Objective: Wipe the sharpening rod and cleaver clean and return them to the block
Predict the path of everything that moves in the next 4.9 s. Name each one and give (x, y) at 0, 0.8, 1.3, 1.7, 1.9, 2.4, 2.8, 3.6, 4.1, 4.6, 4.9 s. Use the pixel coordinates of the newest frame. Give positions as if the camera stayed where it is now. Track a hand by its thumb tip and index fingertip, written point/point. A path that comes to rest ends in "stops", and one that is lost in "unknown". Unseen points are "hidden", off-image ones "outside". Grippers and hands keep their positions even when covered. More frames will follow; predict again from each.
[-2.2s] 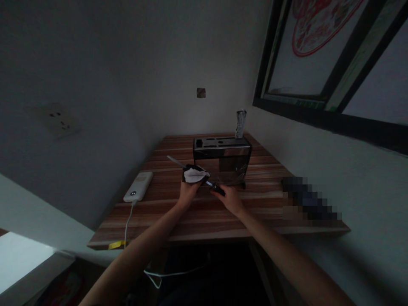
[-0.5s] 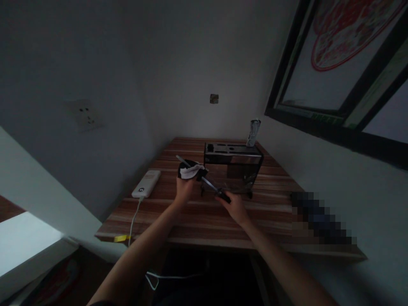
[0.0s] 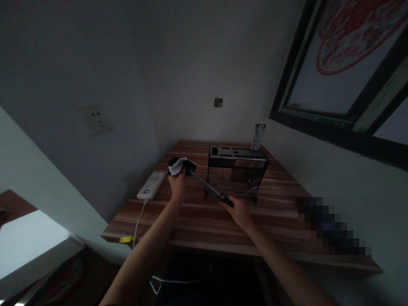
black and white cloth: (180, 166) (184, 168) (204, 181) (216, 190) (217, 190) (216, 188) (206, 180) (194, 173) (187, 169) (203, 179) (211, 184)
left hand: (184, 167)/(179, 161) (189, 169)/(186, 164) (213, 185)/(212, 179) (222, 198)/(222, 191) (223, 199)/(222, 191) (221, 197)/(221, 189) (216, 186)/(214, 180) unknown

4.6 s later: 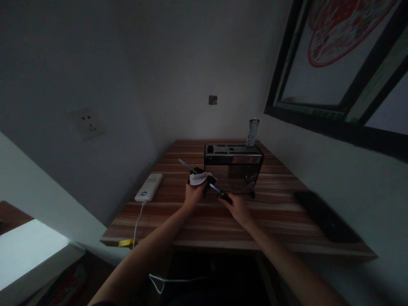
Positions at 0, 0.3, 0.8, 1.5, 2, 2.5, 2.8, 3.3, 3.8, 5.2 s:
black and white cloth: (200, 178) (208, 182) (213, 185) (210, 183) (193, 173) (176, 166) (172, 165) (176, 167) (193, 176) (203, 180)
left hand: (207, 180)/(207, 175) (216, 187)/(214, 182) (219, 194)/(217, 186) (218, 190)/(217, 185) (202, 175)/(201, 171) (181, 166)/(177, 161) (176, 166)/(173, 161) (181, 168)/(178, 163) (201, 177)/(199, 173) (212, 184)/(210, 178)

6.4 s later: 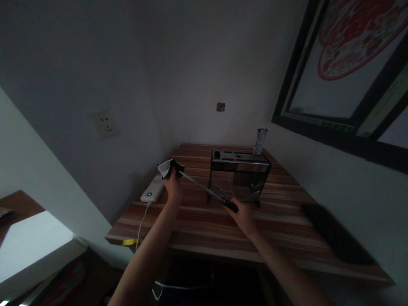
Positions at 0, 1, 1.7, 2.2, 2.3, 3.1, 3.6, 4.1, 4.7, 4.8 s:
sharpening rod with black handle: (208, 190) (217, 181) (211, 185) (210, 185) (210, 185) (211, 184) (212, 186) (210, 190) stops
black and white cloth: (170, 168) (206, 181) (216, 192) (216, 191) (216, 191) (214, 190) (198, 179) (181, 169) (183, 172) (188, 173)
left hand: (175, 168)/(172, 165) (213, 188)/(211, 180) (224, 200)/(222, 192) (224, 199)/(222, 190) (224, 199)/(222, 190) (222, 196)/(221, 189) (208, 179)/(208, 175) (186, 170)/(182, 164) (190, 171)/(186, 166) (194, 173)/(191, 168)

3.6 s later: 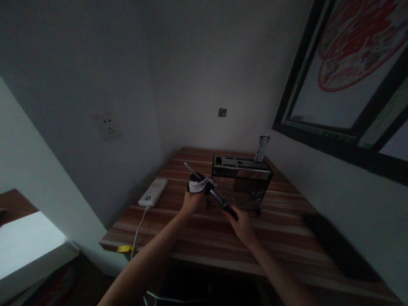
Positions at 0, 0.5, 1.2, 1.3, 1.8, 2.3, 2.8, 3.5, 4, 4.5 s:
black and white cloth: (199, 184) (181, 174) (184, 177) (188, 178) (206, 192) (217, 198) (216, 198) (204, 189) (188, 177) (180, 175)
left hand: (209, 185)/(208, 181) (187, 174)/(183, 168) (190, 176)/(187, 171) (195, 178)/(192, 172) (218, 194)/(214, 187) (226, 206)/(224, 198) (224, 205)/(223, 196) (214, 190)/(212, 184) (195, 177)/(191, 172) (183, 174)/(180, 169)

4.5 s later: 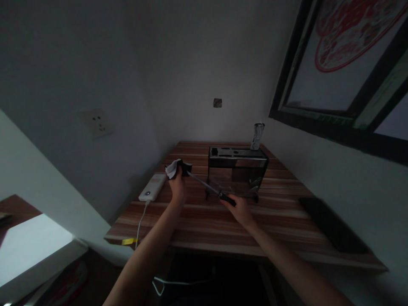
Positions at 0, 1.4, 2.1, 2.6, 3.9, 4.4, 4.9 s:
black and white cloth: (177, 168) (214, 188) (203, 182) (187, 171) (186, 172) (201, 181) (213, 189)
left hand: (180, 167)/(177, 163) (223, 195)/(223, 190) (216, 185)/(213, 180) (194, 170)/(191, 166) (193, 172)/(190, 166) (213, 184)/(210, 179) (222, 197)/(221, 190)

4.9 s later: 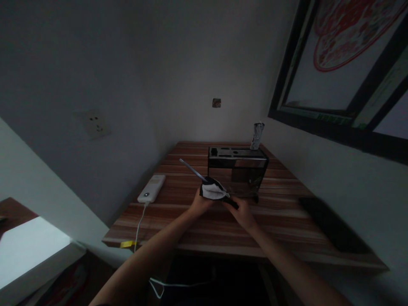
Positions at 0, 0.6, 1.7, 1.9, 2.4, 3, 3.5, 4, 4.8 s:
black and white cloth: (213, 190) (213, 188) (172, 168) (171, 168) (188, 173) (213, 189) (213, 189) (204, 182) (175, 169)
left hand: (222, 197)/(221, 190) (221, 195)/(219, 188) (177, 167)/(173, 163) (176, 166)/(172, 163) (195, 173)/(192, 168) (224, 196)/(220, 188) (223, 195)/(220, 189) (214, 187)/(210, 180) (180, 167)/(176, 162)

